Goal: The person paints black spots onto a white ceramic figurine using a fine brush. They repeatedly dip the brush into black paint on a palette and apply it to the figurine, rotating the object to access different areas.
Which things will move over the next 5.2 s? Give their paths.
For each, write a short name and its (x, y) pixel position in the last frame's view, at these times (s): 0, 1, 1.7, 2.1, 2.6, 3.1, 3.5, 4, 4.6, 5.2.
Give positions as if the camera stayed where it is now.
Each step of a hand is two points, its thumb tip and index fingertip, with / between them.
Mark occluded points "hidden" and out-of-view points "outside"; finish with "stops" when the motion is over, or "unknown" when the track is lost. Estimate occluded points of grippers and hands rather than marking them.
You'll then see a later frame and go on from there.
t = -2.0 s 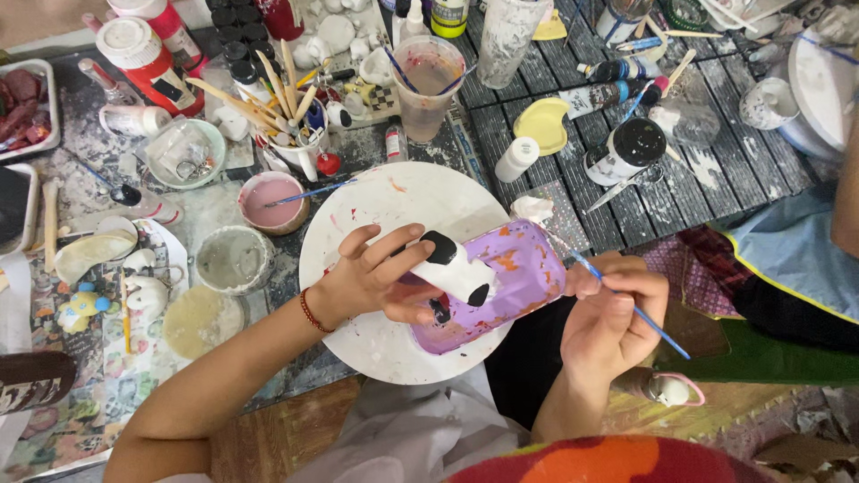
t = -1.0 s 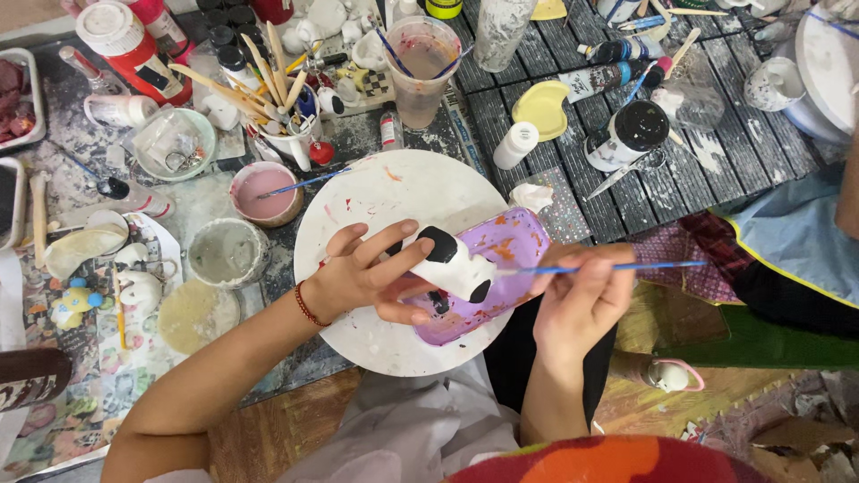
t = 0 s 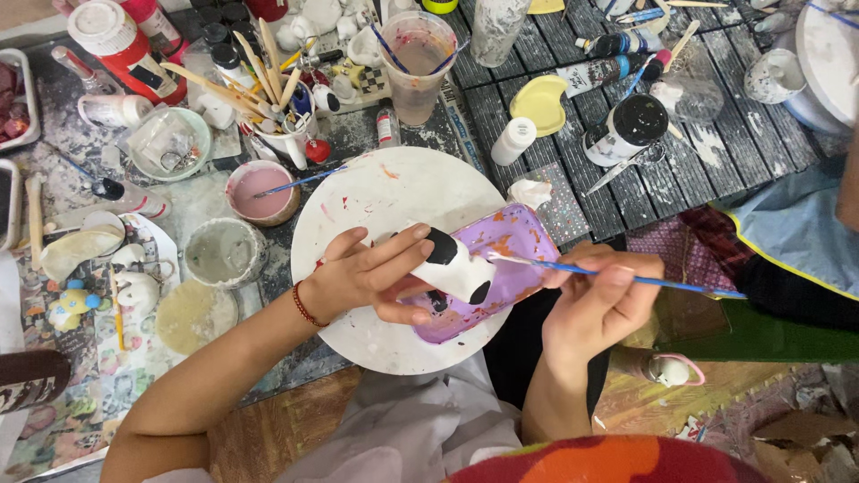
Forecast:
fine blue paintbrush: (613, 276) (585, 293) (601, 294) (600, 286) (607, 283) (609, 297) (616, 305) (597, 320) (592, 329) (582, 331)
left hand: (427, 283)/(423, 320) (439, 290)/(418, 312) (438, 291)/(414, 306) (443, 288)/(414, 306) (440, 287)/(415, 304) (440, 288)/(419, 297) (439, 286)/(421, 295) (440, 289)/(417, 295) (447, 295)/(413, 288) (433, 288)/(419, 294)
right hand: (618, 269)/(594, 269) (591, 296)/(564, 286) (612, 294)/(585, 281) (611, 286)/(588, 273) (623, 284)/(598, 274) (625, 301)/(596, 287) (631, 309)/(606, 291) (607, 326)/(594, 303) (600, 336)/(594, 310) (587, 334)/(579, 307)

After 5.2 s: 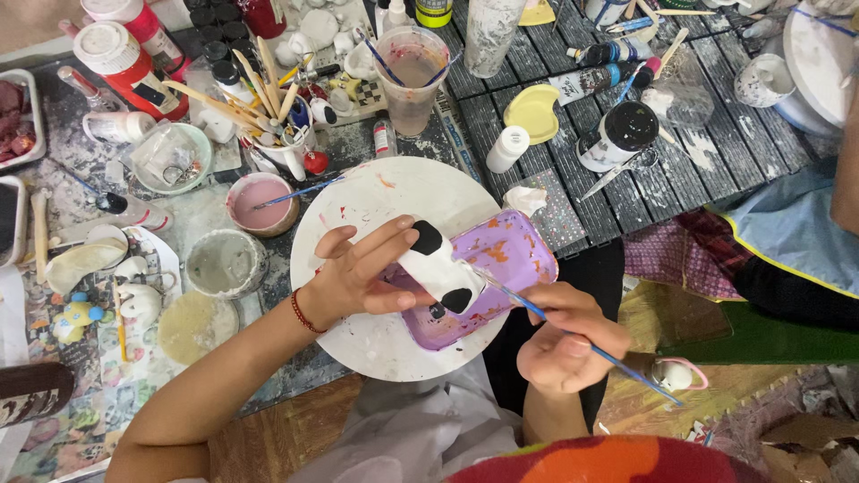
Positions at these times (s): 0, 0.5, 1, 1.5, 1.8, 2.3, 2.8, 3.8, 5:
fine blue paintbrush: (574, 334) (589, 348) (574, 352) (575, 371) (574, 350) (590, 254) (598, 247) (587, 210) (592, 217)
left hand: (429, 295)/(412, 299) (430, 295)/(415, 309) (432, 290)/(415, 310) (430, 280)/(419, 306) (428, 273)/(424, 298) (428, 275)/(426, 302) (428, 279)/(428, 304) (431, 283)/(433, 311) (427, 284)/(432, 310)
right hand: (580, 337)/(572, 311) (597, 344)/(590, 324) (570, 353)/(568, 327) (558, 364)/(561, 338) (579, 354)/(563, 323) (610, 249)/(586, 246) (608, 240)/(583, 239) (593, 196)/(566, 217) (605, 199)/(579, 218)

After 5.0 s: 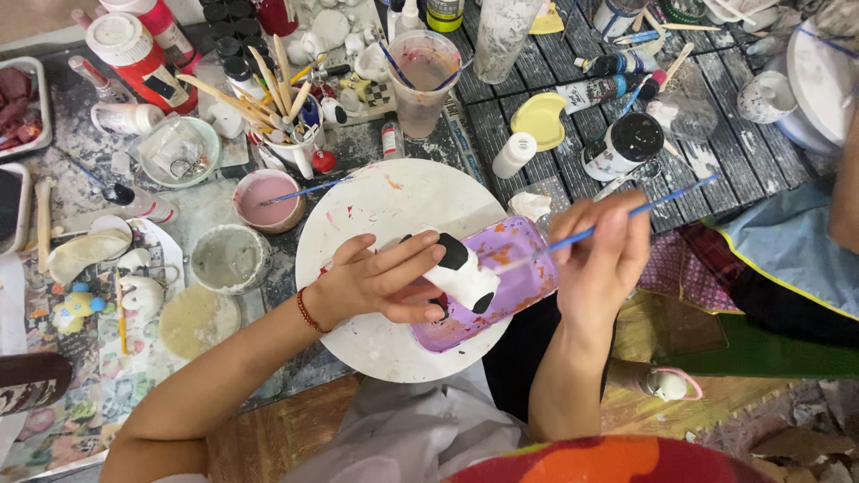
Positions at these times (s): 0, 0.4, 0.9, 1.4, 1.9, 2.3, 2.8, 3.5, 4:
white ceramic figurine with black spots: (456, 271) (458, 272) (457, 274) (459, 274) (450, 242) (435, 209) (437, 223) (435, 219) (436, 229)
fine blue paintbrush: (604, 224) (624, 241) (622, 244) (612, 242) (623, 212) (609, 231) (590, 269) (557, 274) (560, 273)
left hand: (434, 284)/(441, 312) (434, 284)/(440, 313) (436, 285)/(436, 317) (436, 287)/(437, 316) (443, 282)/(439, 268) (428, 249)/(425, 240) (401, 224)/(449, 267) (405, 217)/(451, 268) (415, 247)/(437, 273)
right hand: (619, 206)/(591, 224) (630, 231)/(605, 238) (612, 238)/(589, 243) (605, 233)/(585, 240) (651, 207)/(620, 211) (631, 227)/(608, 232) (592, 258)/(581, 264) (535, 264)/(537, 273) (548, 266)/(548, 273)

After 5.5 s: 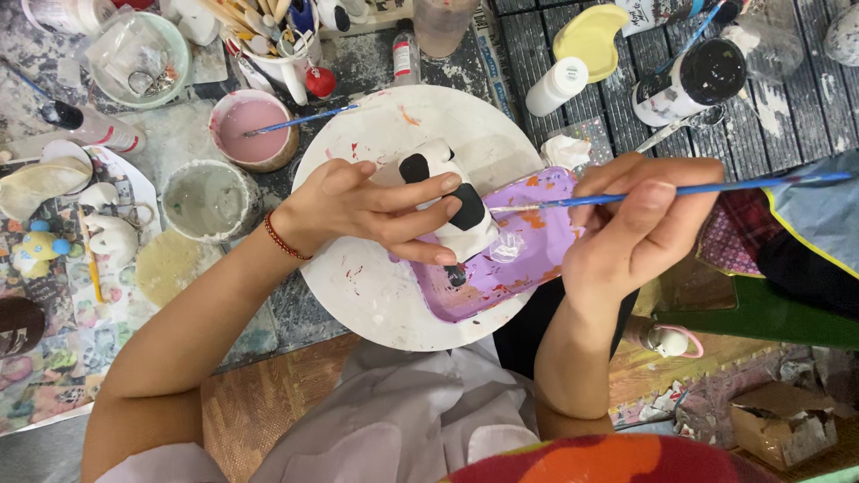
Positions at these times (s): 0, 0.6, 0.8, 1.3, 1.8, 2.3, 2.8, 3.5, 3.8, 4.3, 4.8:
white ceramic figurine with black spots: (447, 201) (449, 201) (449, 201) (449, 202) (448, 203) (446, 203) (450, 193) (448, 188) (449, 188) (453, 182) (452, 177)
fine blue paintbrush: (667, 192) (677, 173) (663, 160) (666, 147) (666, 138) (670, 152) (671, 208) (631, 221) (630, 222) (540, 337) (567, 340)
left hand: (424, 211)/(444, 267) (423, 216)/(441, 272) (423, 214)/(443, 270) (426, 197)/(443, 267) (421, 208)/(444, 267) (421, 203)/(441, 266) (428, 202)/(444, 260) (421, 186)/(444, 266) (423, 195)/(439, 268) (426, 201)/(445, 256) (426, 186)/(450, 245)
right hand: (654, 187)/(628, 194) (661, 167)/(630, 179) (642, 157)/(615, 168) (646, 144)/(621, 159) (649, 137)/(617, 156) (659, 155)/(618, 165) (700, 200)/(653, 202) (633, 213)/(604, 219) (624, 214)/(599, 217) (523, 322)/(544, 304) (551, 331)/(552, 297)

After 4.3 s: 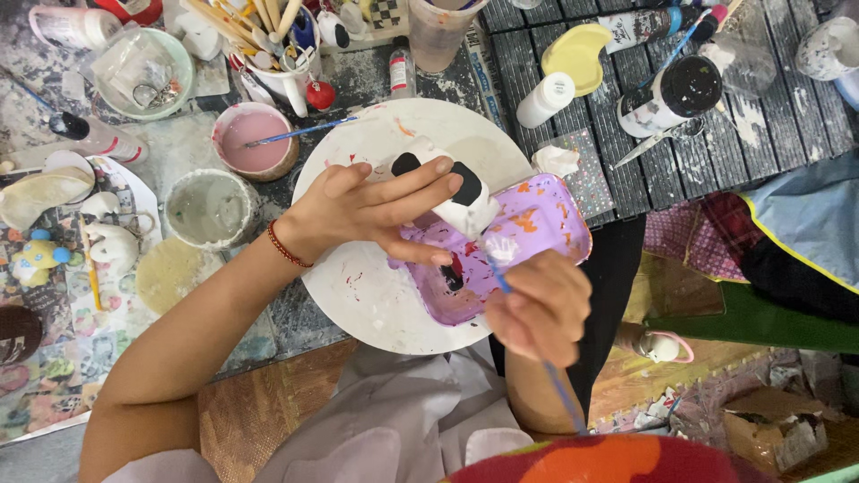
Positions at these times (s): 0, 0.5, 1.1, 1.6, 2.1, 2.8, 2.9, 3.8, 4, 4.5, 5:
fine blue paintbrush: (533, 338) (559, 341) (559, 310) (550, 319) (558, 314) (558, 326) (557, 301) (553, 326) (540, 304) (534, 303) (599, 291)
left hand: (421, 209)/(440, 261) (421, 195)/(445, 250) (400, 179)/(458, 244) (437, 216)/(456, 242) (432, 211)/(463, 243) (425, 201)/(458, 237) (429, 207)/(459, 236) (426, 199)/(460, 234) (430, 202)/(460, 237) (434, 224)/(461, 233) (432, 209)/(462, 234)
right hand: (516, 324)/(537, 306) (543, 333)/(545, 300) (536, 299)/(544, 273) (529, 311)/(532, 279) (542, 314)/(538, 281) (539, 311)/(545, 293) (540, 293)/(542, 281) (528, 306)/(527, 288) (522, 286)/(526, 272) (513, 288)/(514, 273) (576, 286)/(569, 250)

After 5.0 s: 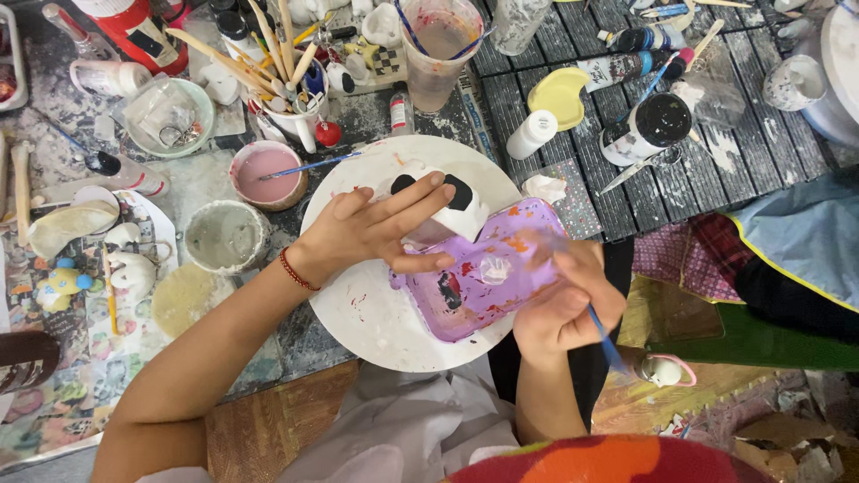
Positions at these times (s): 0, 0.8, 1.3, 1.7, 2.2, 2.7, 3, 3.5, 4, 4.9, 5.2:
fine blue paintbrush: (587, 302) (535, 227) (546, 219) (617, 271) (604, 286) (578, 312) (567, 310) (592, 289) (585, 269) (601, 258) (595, 270)
left hand: (433, 233)/(460, 253) (427, 230)/(452, 272) (426, 236)/(446, 278) (422, 226)/(454, 271) (433, 254)/(454, 267) (435, 250)/(460, 267) (432, 243)/(460, 266) (431, 236)/(458, 267) (425, 235)/(457, 265) (423, 221)/(455, 260) (425, 224)/(454, 260)
right hand: (564, 296)/(559, 265) (456, 237)/(491, 261) (467, 229)/(506, 247) (634, 294)/(600, 251) (583, 285)/(581, 260) (539, 287)/(539, 270) (532, 282)/(532, 267) (558, 271)/(559, 258) (568, 258)/(567, 251) (591, 250)/(579, 247) (588, 260)/(573, 257)

